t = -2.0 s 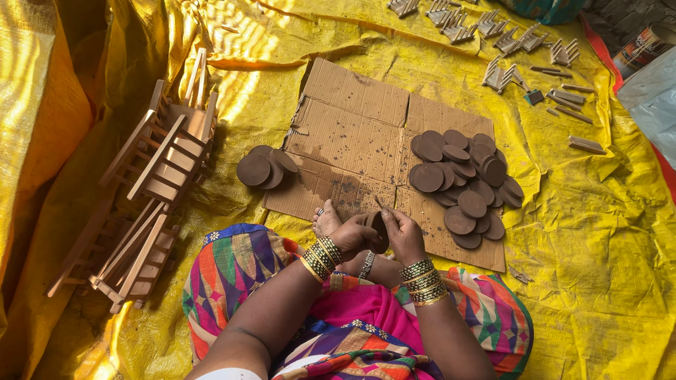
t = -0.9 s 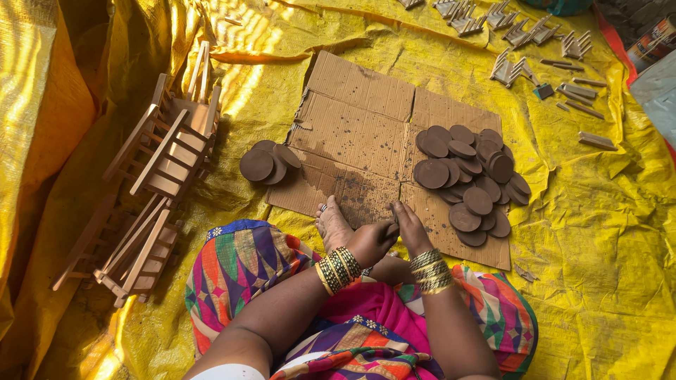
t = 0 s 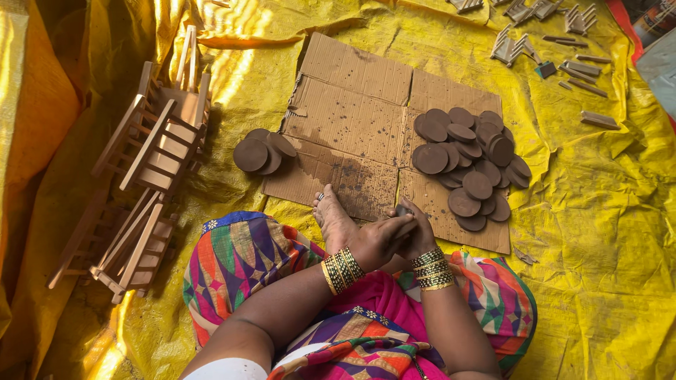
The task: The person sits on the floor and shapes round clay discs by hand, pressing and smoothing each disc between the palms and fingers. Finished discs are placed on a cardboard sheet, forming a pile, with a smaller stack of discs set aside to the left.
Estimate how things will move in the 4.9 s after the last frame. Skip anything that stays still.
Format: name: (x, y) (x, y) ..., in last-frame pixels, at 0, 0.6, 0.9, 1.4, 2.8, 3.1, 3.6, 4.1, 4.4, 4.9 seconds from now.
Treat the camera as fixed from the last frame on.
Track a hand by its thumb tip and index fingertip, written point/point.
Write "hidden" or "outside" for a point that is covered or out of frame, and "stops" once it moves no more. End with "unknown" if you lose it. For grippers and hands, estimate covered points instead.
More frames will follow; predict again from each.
left hand: (404, 237)/(409, 219) (398, 229)/(396, 217) (399, 231)/(397, 221) (399, 237)/(410, 222) (399, 236)/(403, 222) (398, 234)/(395, 225) (395, 236)/(398, 221) (401, 241)/(415, 227) (399, 240)/(402, 228) (396, 237)/(409, 217)
right hand: (407, 195)/(397, 209) (400, 192)/(397, 202) (401, 196)/(399, 203) (402, 194)/(397, 207) (400, 197)/(393, 206) (397, 194)/(390, 199) (400, 196)/(396, 203) (409, 198)/(397, 205) (411, 193)/(402, 196) (408, 194)/(393, 200)

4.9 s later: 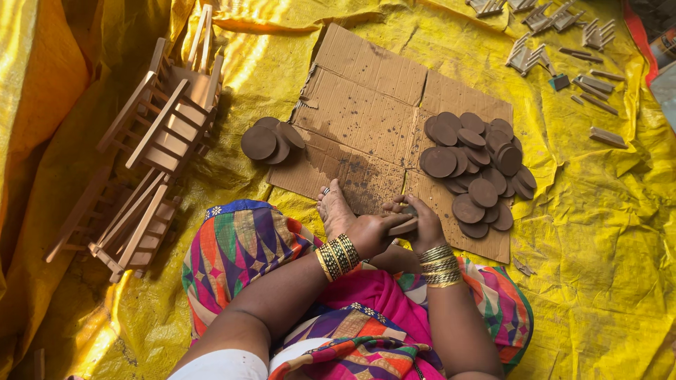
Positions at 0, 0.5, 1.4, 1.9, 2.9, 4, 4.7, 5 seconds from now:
round brown clay disc: (402, 226) (386, 230) (402, 229) (395, 211) (380, 207) (381, 215) (378, 211) (377, 210)
thin grey square scraper: (408, 211) hidden hidden (408, 226) (412, 205) (385, 210) (373, 220) (373, 220)
left hand: (397, 238)/(411, 219) (392, 234)/(392, 228) (405, 237)/(413, 222) (398, 224)/(409, 199) (363, 184)/(386, 181) (370, 191)/(392, 194) (362, 187)/(388, 191) (364, 188)/(387, 188)
right hand: (411, 196)/(396, 200) (397, 201)/(394, 201) (409, 195)/(394, 198) (414, 197)/(394, 200) (407, 197)/(410, 190) (389, 200)/(396, 197) stops

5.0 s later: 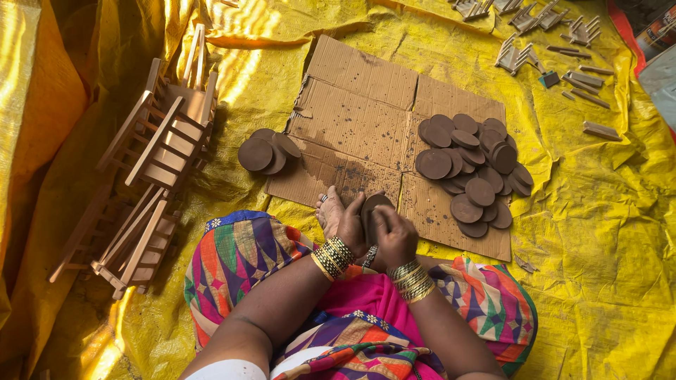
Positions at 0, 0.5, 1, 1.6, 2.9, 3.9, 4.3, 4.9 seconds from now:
thin grey square scraper: (373, 225) (391, 212) (375, 219) (394, 211) (390, 214) (390, 212) (386, 217) (395, 215)

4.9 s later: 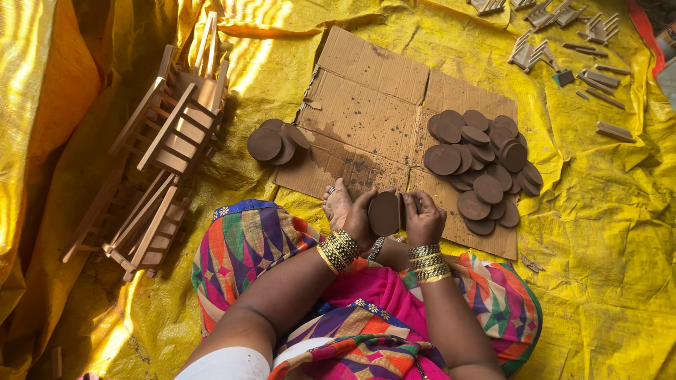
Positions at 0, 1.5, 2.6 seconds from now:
thin grey square scraper: (401, 210) (382, 211) (397, 206)
right hand: (396, 200)/(399, 200) (391, 196)/(396, 195) (402, 186)/(404, 187)

